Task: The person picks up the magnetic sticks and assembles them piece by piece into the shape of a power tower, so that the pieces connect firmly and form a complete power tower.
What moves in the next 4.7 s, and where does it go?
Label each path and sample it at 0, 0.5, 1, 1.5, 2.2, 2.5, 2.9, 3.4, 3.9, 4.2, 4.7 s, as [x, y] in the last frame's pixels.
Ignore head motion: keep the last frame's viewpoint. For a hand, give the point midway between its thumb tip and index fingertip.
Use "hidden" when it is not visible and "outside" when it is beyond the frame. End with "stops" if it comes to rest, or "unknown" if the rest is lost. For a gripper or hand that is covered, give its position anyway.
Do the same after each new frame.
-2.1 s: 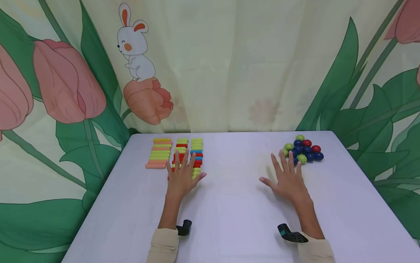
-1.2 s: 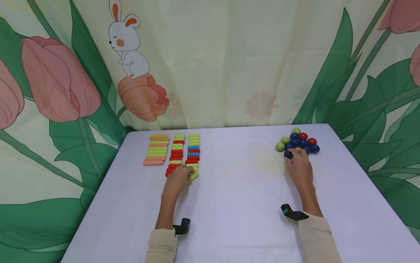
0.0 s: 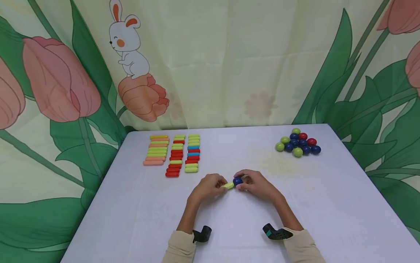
short yellow-green magnetic stick: [228, 186] [230, 188] [226, 197] [230, 187] [227, 176] [227, 177] [227, 177] [234, 172] stops
dark blue magnetic ball: [238, 181] [233, 179] [226, 182] [219, 181] [214, 176] [214, 177] [215, 175] [223, 170] stops
green magnetic ball: [280, 147] [280, 147] [278, 147] [273, 150] [241, 172] [238, 176] [238, 177] [245, 172] stops
short red magnetic stick: [172, 175] [172, 175] [172, 175] [172, 175] [172, 175] [172, 175] [172, 175] [173, 177] [175, 180] [194, 182] [219, 180]
left hand: [230, 189] [235, 183] [231, 185] [228, 184] [222, 175] [223, 175] [220, 175] [185, 172] [177, 182] [195, 188] [222, 183]
right hand: [238, 183] [238, 179] [275, 148] [276, 149] [244, 172] [240, 176] [238, 178] [246, 173] stops

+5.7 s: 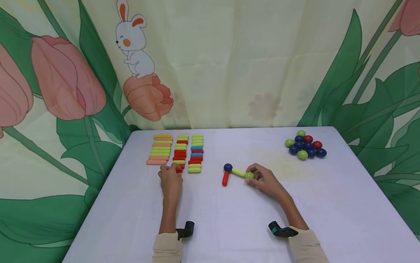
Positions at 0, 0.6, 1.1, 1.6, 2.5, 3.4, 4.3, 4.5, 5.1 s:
short yellow-green magnetic stick: [239, 172] [240, 170] [240, 171] [239, 172] [238, 172] [237, 172] [230, 171] [231, 170] [236, 187]
dark blue magnetic ball: [228, 168] [230, 164] [230, 165] [230, 165] [227, 168] [225, 177] [225, 182] [226, 181] [244, 193]
green magnetic ball: [249, 176] [250, 176] [250, 177] [248, 178] [249, 176] [247, 169] [233, 164] [233, 164] hidden
short red magnetic stick: [226, 179] [226, 175] [226, 174] [227, 172] [226, 180] [232, 186] [236, 185] [238, 183] [249, 183]
short red magnetic stick: [178, 171] [178, 172] [204, 179] [238, 185] [243, 185] [248, 181] [243, 171] [242, 169] [238, 173]
green magnetic ball: [302, 155] [302, 155] [302, 155] [302, 155] [302, 155] [301, 155] [258, 177] [250, 182] [254, 174]
left hand: [183, 172] [179, 173] [207, 182] [239, 189] [224, 176] [233, 181] [235, 186] [236, 185] [240, 181]
right hand: [248, 177] [249, 177] [251, 177] [250, 178] [250, 176] [302, 154] [259, 177] [251, 183] [257, 173]

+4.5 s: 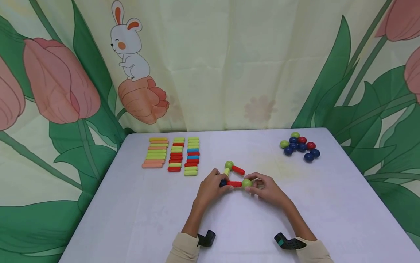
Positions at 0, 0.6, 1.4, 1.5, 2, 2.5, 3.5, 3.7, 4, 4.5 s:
short yellow-green magnetic stick: [227, 172] [233, 189] [234, 190] [234, 190] [233, 191] [231, 190] [231, 175] [231, 175] [230, 175] [231, 170]
dark blue magnetic ball: [223, 183] [240, 195] [244, 196] [245, 196] [244, 198] [239, 199] [232, 187] [232, 187] [231, 187] [228, 180]
green magnetic ball: [229, 165] hidden hidden hidden hidden [223, 181] [231, 166] [231, 165] [231, 166] [234, 162]
short red magnetic stick: [235, 184] [246, 185] [246, 185] [246, 185] [244, 186] [243, 188] [242, 181] [241, 181] stops
short red magnetic stick: [238, 170] [234, 174] [234, 176] [235, 177] [235, 178] [234, 179] [240, 170] stops
green magnetic ball: [247, 183] [250, 175] [246, 173] [246, 173] [244, 175] [246, 177] [251, 174] stops
short yellow-green magnetic stick: [190, 173] [190, 173] [190, 173] [190, 173] [190, 173] [202, 168] [225, 159] [229, 158] [230, 159] [235, 156]
left hand: [232, 186] [237, 182] [235, 179] [236, 179] [236, 179] [210, 172] [228, 159] [232, 158] [233, 158] [203, 167]
right hand: [248, 184] [253, 174] [248, 172] [248, 172] [245, 174] [246, 178] [251, 174] stops

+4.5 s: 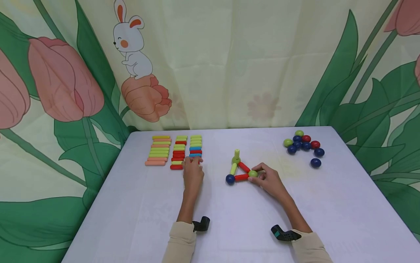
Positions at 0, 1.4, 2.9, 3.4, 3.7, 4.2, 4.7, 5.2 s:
dark blue magnetic ball: [230, 179] [227, 174] [228, 165] [226, 165] [227, 164] [227, 165] [227, 166] [231, 165]
green magnetic ball: [236, 161] [241, 158] [250, 165] [249, 172] [249, 173] [248, 175] [248, 177] [248, 181]
short red magnetic stick: [241, 178] [238, 175] [234, 173] [229, 174] [229, 176] [228, 171] stops
short red magnetic stick: [244, 167] [245, 167] [245, 172] [241, 177] [238, 179] [238, 180] stops
green magnetic ball: [253, 175] [250, 177] [241, 182] [232, 185] [229, 186] [228, 187] [227, 185] [225, 184]
short yellow-green magnetic stick: [237, 154] [242, 152] [251, 158] [250, 165] [250, 168] [250, 169] [249, 171] [249, 175]
short yellow-green magnetic stick: hidden [227, 165] [229, 157] [228, 158] [228, 158] [229, 159] [229, 158] [232, 158]
short red magnetic stick: [177, 167] [177, 167] [180, 171] [206, 177] [225, 172] [229, 179] [227, 179] [225, 177]
left hand: [205, 166] [231, 164] [183, 173] [211, 176] [229, 174] [232, 181] stops
right hand: [253, 175] [252, 178] [253, 170] [250, 172] [249, 176] [249, 177] [260, 172] [320, 157]

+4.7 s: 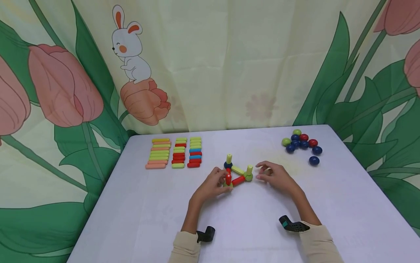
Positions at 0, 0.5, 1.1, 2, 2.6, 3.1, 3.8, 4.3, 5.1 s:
short yellow-green magnetic stick: [238, 171] [239, 172] [240, 172] [241, 173] [241, 173] [242, 174] [240, 173] [240, 177] [239, 179]
dark blue magnetic ball: [228, 166] [231, 165] [233, 165] [234, 165] [234, 165] [232, 166] [228, 172] [228, 178] [228, 185]
short red magnetic stick: [228, 172] [229, 172] [230, 172] [230, 172] [230, 172] [231, 173] [232, 181] [236, 186] [239, 192]
short red magnetic stick: [238, 180] [237, 182] [237, 183] [237, 182] [237, 182] [240, 183] [245, 182] [248, 182] [249, 183]
green magnetic ball: [228, 185] [226, 184] [226, 183] [225, 183] [225, 183] [229, 185] [238, 193] [244, 197] [250, 199]
short yellow-green magnetic stick: [229, 159] [232, 158] [235, 159] [236, 160] [235, 160] [234, 161] [229, 166] [229, 172] [229, 179]
short red magnetic stick: [228, 179] [225, 177] [225, 177] [225, 177] [225, 176] [229, 179] [239, 185] [245, 189] [251, 192]
dark blue magnetic ball: [314, 161] [313, 159] [291, 157] [237, 153] [238, 153] [236, 154] [231, 158] [231, 164] [230, 171]
dark blue magnetic ball: [290, 148] [290, 148] [290, 148] [290, 148] [290, 148] [289, 148] [287, 151] [271, 155] [252, 161]
left hand: [233, 185] [231, 183] [231, 183] [231, 183] [231, 183] [234, 187] [230, 176] [232, 178] [233, 186]
right hand: [260, 171] [317, 155] [292, 155] [236, 155] [243, 155] [288, 145] [289, 149] [274, 154] [252, 162]

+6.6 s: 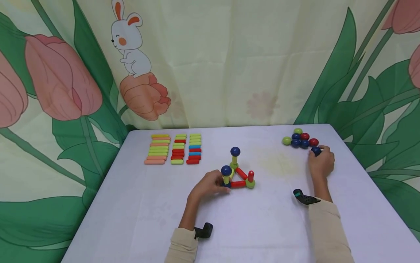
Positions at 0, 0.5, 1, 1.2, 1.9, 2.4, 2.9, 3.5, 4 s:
dark blue magnetic ball: [316, 150] [306, 144] [266, 155] [258, 158] [252, 163] [252, 163] [249, 167] stops
long pink magnetic stick: [154, 162] [154, 162] [154, 162] [154, 162] [154, 162] [154, 162] [155, 163] [156, 170] [211, 156]
left hand: [230, 187] [233, 185] [231, 187] [232, 187] [231, 186] [208, 169] [157, 165] [155, 170] [213, 158]
right hand: [322, 149] [307, 141] [265, 155] [257, 160] [251, 169] [249, 175] [255, 173] [241, 160] [237, 160]

